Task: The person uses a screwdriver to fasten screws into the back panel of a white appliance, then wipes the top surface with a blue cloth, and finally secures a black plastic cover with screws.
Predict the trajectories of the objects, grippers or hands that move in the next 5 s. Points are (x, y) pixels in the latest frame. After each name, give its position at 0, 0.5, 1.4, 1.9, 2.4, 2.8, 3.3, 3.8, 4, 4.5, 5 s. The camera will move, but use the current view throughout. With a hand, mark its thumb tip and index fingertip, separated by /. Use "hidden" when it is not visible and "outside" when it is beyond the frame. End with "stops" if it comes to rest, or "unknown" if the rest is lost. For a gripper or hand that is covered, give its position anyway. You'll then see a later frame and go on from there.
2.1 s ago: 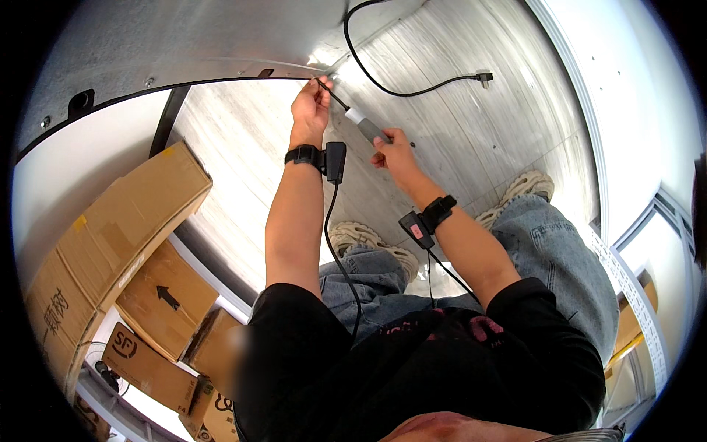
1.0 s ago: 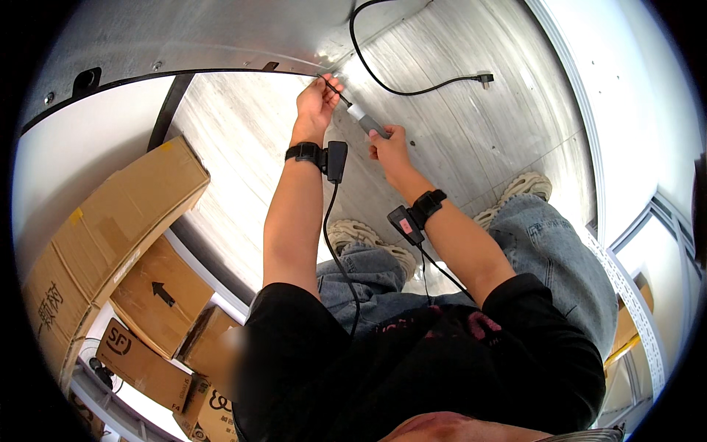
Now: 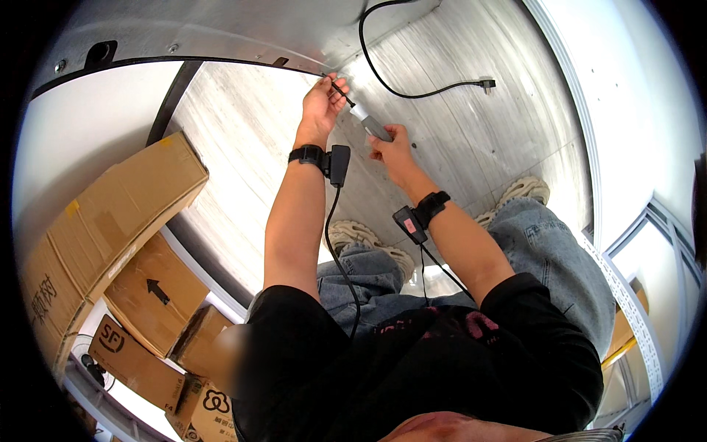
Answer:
gray-handled screwdriver: (366, 118) (366, 120) (368, 117) (365, 118) (362, 120) (364, 119) (383, 114) (560, 48) (640, 73) (624, 150) (605, 144)
left hand: (326, 78)/(334, 75) (329, 78)/(338, 75) (329, 77)/(337, 74) (328, 78)/(337, 75) (326, 81)/(330, 74) (325, 80)/(328, 73) (327, 83)/(331, 74) (439, 68)/(448, 71) (521, 63)/(520, 61) (585, 101)/(586, 91) (564, 68)/(563, 73)
right hand: (374, 129)/(379, 129) (380, 125)/(377, 131) (382, 124)/(380, 132) (374, 121)/(380, 128) (378, 126)/(377, 131) (378, 123)/(375, 135) (408, 117)/(402, 129) (584, 45)/(586, 50) (654, 67)/(661, 86) (631, 163)/(624, 167) (612, 157)/(608, 156)

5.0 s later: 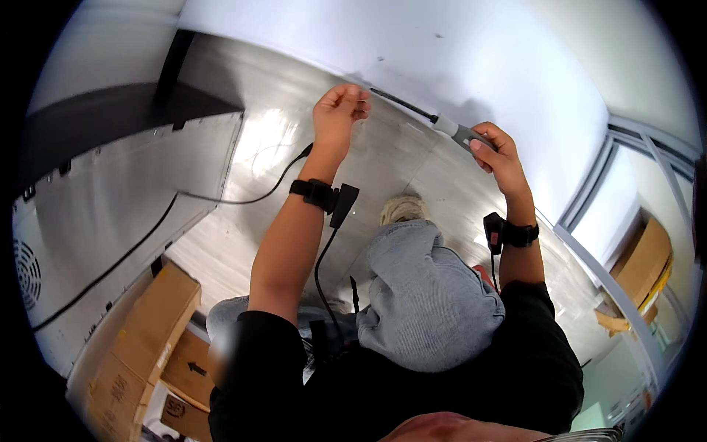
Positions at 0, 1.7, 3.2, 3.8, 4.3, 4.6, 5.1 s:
gray-handled screwdriver: (454, 130) (270, 133) (282, 159) stops
left hand: (353, 88)/(359, 92) (241, 151)/(247, 147) (245, 135)/(247, 137) stops
right hand: (471, 141)/(470, 140) (289, 134)/(283, 121) (294, 168)/(301, 163) (297, 162)/(306, 160) (295, 163)/(303, 166) (296, 162)/(307, 158) (298, 161)/(307, 161)

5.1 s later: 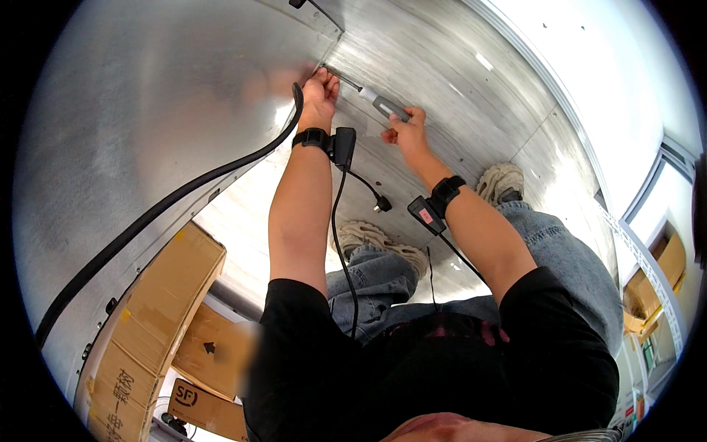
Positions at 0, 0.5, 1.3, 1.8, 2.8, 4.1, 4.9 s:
gray-handled screwdriver: (376, 99) (375, 99) (374, 101) (375, 97) (371, 101) (382, 103) (549, 59)
left hand: (323, 68)/(325, 69) (323, 68)/(325, 69) (322, 68)/(324, 69) (322, 68)/(324, 69) (321, 68)/(323, 69) (319, 71)/(322, 68) (521, 13)/(506, 13)
right hand: (397, 106)/(400, 109) (396, 103)/(397, 109) (393, 106)/(398, 109) (394, 107)/(401, 114) (383, 106)/(394, 110) (405, 104)/(399, 117) (560, 83)/(556, 80)

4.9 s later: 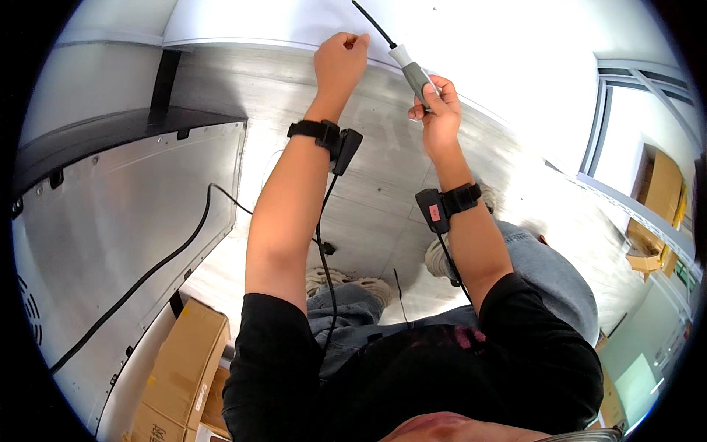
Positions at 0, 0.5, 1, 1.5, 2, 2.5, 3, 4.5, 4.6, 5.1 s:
gray-handled screwdriver: (407, 65) (427, 63) (349, 91) (285, 190) (296, 177) (290, 190) (286, 202) (293, 226) (295, 221) (287, 212)
left hand: (366, 38)/(359, 43) (382, 35)/(367, 39) (316, 131)/(315, 134) (243, 211)/(246, 211) (252, 181)/(257, 178) (238, 194)/(243, 192) (238, 199)/(243, 197) (244, 206)/(250, 206) (247, 203)/(252, 203) (244, 195)/(248, 196)
right hand: (426, 82)/(424, 80) (448, 83)/(446, 80) (384, 97)/(373, 92) (300, 178)/(303, 178) (312, 173)/(316, 171) (305, 187)/(309, 185) (299, 200)/(306, 198) (302, 231)/(307, 226) (305, 228)/(309, 220) (299, 221)/(304, 210)

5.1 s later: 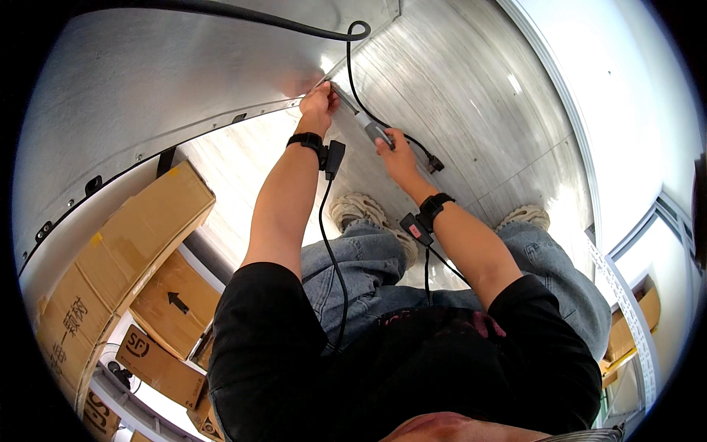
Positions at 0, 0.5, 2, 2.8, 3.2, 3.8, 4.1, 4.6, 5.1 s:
right hand: (377, 140)/(384, 133) (377, 136)/(382, 130) (380, 132)/(382, 135) (383, 127)/(382, 133) (386, 124)/(385, 131) (381, 128)/(381, 138) (379, 129)/(379, 139) (382, 126)/(379, 137) (385, 120)/(381, 132)

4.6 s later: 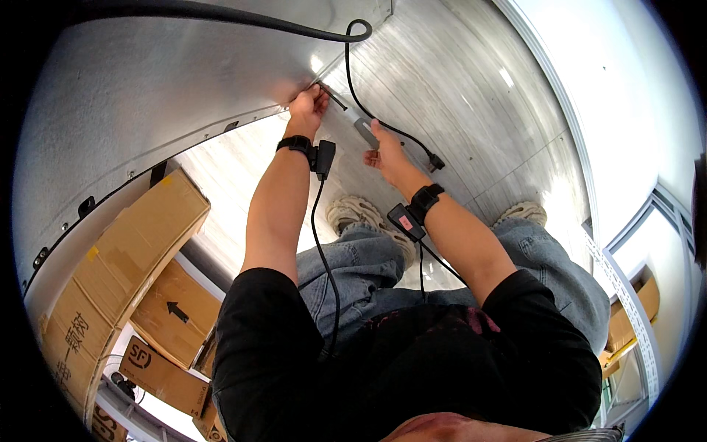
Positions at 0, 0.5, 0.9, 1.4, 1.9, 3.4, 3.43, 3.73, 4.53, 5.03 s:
right hand: (376, 128)/(373, 138) (379, 122)/(375, 134) (371, 125)/(370, 142) (362, 136)/(370, 137) (364, 128)/(370, 140) unknown

